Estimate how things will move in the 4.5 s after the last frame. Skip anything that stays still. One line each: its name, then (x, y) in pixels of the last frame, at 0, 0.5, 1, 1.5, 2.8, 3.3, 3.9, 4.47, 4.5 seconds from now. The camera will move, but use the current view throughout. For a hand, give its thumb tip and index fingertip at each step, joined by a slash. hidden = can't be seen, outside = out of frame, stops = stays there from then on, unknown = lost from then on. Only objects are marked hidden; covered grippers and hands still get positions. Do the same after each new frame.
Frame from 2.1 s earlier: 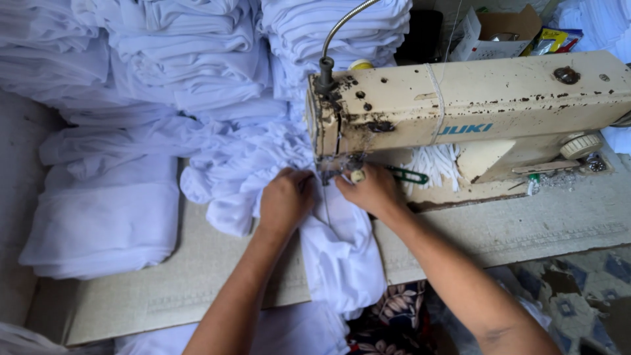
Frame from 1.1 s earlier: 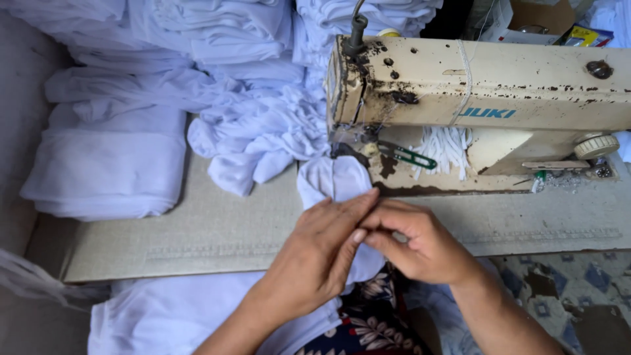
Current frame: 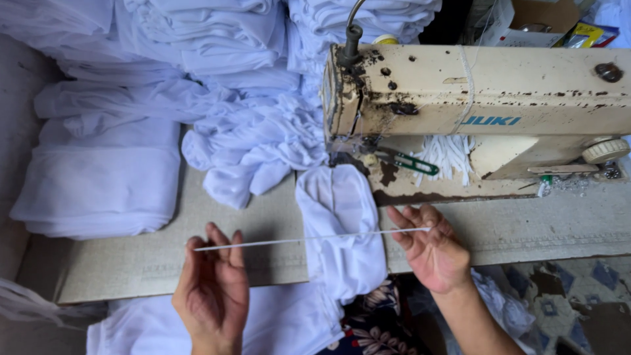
white fabric piece: (342, 232) (342, 232) (342, 232) (342, 232) (344, 210) (354, 214) (358, 224) (308, 233) (306, 232)
white elastic strip: (312, 239) (343, 257) (336, 245) (334, 180) (335, 185) (348, 187) hidden hidden hidden
left hand: (192, 250)/(195, 241) (336, 261)/(343, 228) (336, 238)/(345, 222) (332, 179)/(331, 176) (320, 179)/(329, 171) (331, 178)/(337, 166) (362, 188)/(344, 157) (333, 180)/(332, 170) (332, 180)/(331, 170)
right hand: (427, 233)/(429, 226) (347, 268)/(346, 260) (342, 246)/(344, 240) (337, 183)/(336, 181) (359, 170)/(340, 168) (406, 172)/(410, 165) (537, 172)/(530, 168) (399, 149)/(395, 144) (400, 148)/(397, 144)

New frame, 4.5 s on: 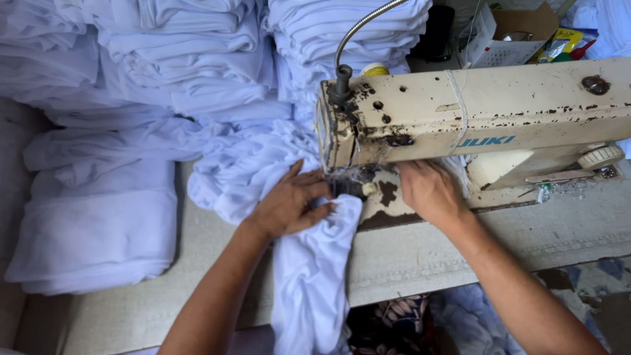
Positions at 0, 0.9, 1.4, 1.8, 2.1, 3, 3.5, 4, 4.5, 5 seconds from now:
bunch of crumpled white fabric pieces: (246, 166) (251, 166) (246, 216) (207, 257) (214, 261) (213, 260) outside outside (525, 350) outside
bright green lighter: hidden hidden (184, 138) (184, 138) (184, 138) (234, 191) outside outside outside outside
left hand: (332, 210)/(330, 199) (279, 190)/(256, 129) (234, 259)/(208, 230) (199, 318)/(168, 308) (203, 314)/(168, 310) (203, 313)/(165, 308) (353, 274)/(294, 256) outside outside/(529, 315) (366, 320)/(365, 290)
right hand: (398, 171)/(394, 167) (382, 198)/(387, 164) (377, 267)/(371, 243) (235, 191)/(216, 173) (206, 165)/(183, 144) (258, 196)/(242, 177) (619, 230)/(629, 217) unknown

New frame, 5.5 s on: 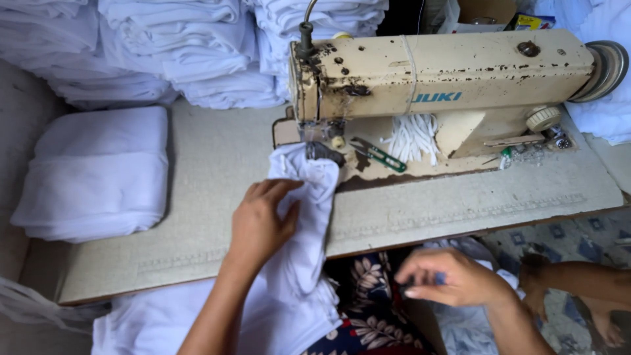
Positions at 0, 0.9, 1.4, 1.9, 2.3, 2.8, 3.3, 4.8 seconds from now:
white fabric piece: (304, 217) (223, 191) (219, 197) (247, 207) (226, 196) (225, 192) (248, 178) (251, 169)
green thread snips: (380, 155) (380, 155) (380, 155) (380, 155) (380, 155) (380, 155) (364, 153) (401, 146)
left hand: (295, 207)/(300, 185) (307, 190)/(303, 170) (287, 204)/(302, 195) (321, 271)/(339, 229) (302, 206)/(309, 191) (294, 179)/(305, 161) (251, 180)/(255, 163) (274, 188)/(274, 181)
right hand: (407, 287)/(400, 278) (305, 236)/(307, 231) (327, 221)/(332, 234) (333, 235)/(328, 207) (318, 232)/(314, 230) (316, 192)/(311, 190) (359, 160)/(361, 142) (359, 174)/(360, 144)

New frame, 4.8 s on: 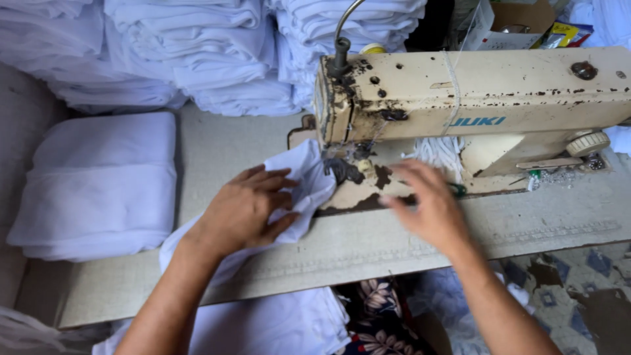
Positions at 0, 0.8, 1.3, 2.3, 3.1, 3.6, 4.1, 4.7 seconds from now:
white fabric piece: (271, 202) (279, 231) (257, 231) (251, 203) (279, 238) (257, 232) (246, 213) (261, 227)
left hand: (294, 218)/(292, 209) (356, 296)/(366, 267) (336, 238)/(323, 235) (311, 220)/(312, 214) (343, 302)/(360, 282) (325, 237)/(336, 222) (315, 205)/(313, 198) (334, 237)/(332, 229)
right hand: (384, 201)/(386, 169) (359, 259)/(356, 238) (345, 270)/(340, 268) (321, 236)/(324, 220) (355, 270)/(351, 232) (343, 276)/(337, 271) (333, 214)/(328, 213) (344, 279)/(337, 270)

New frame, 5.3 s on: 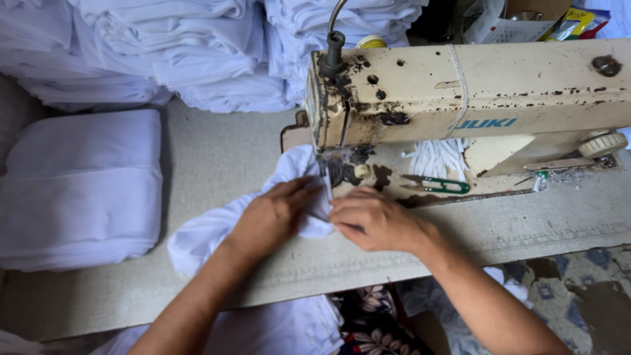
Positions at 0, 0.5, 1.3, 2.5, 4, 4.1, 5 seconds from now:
white fabric piece: (242, 212) (254, 227) (240, 183) (253, 167) stops
white fabric piece: hidden hidden hidden outside outside outside (367, 280)
left hand: (304, 209)/(319, 188) (331, 243)/(323, 236) (285, 196)/(288, 185) (227, 339)/(239, 342) outside outside (336, 235)/(332, 245)
right hand: (336, 225)/(326, 223) (339, 281)/(330, 272) (310, 252)/(296, 214) (319, 334)/(319, 312) unknown

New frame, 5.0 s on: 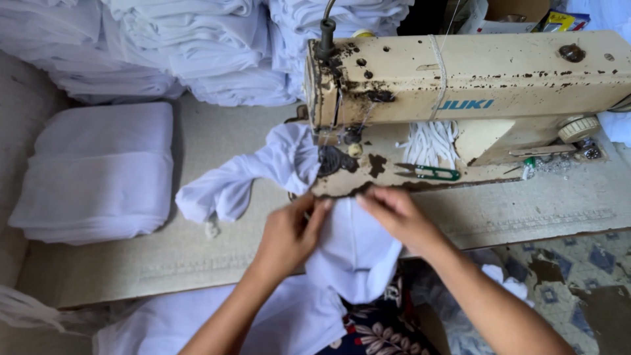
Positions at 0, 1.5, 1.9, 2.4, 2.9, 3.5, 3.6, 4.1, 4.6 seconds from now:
white fabric piece: (353, 247) (329, 217) (329, 217) (329, 217) (329, 217) (329, 217) (329, 217) (329, 212) (328, 210)
white elastic strip: hidden (343, 234) (282, 243) (333, 244) (320, 237) (328, 182) (325, 182) stops
left hand: (325, 207)/(323, 218) (302, 251)/(320, 234) (195, 265)/(187, 269) (276, 236)/(280, 226) (317, 233)/(321, 215) (318, 170)/(319, 167) (318, 175)/(318, 172) (317, 170)/(313, 163) (305, 169)/(315, 164)
right hand: (358, 206)/(358, 213) (372, 230)/(362, 226) (389, 225)/(384, 216) (368, 223)/(362, 217) (319, 237)/(322, 228) (329, 172)/(326, 172) (327, 180)/(326, 177) (328, 173)/(327, 163) (344, 165)/(325, 164)

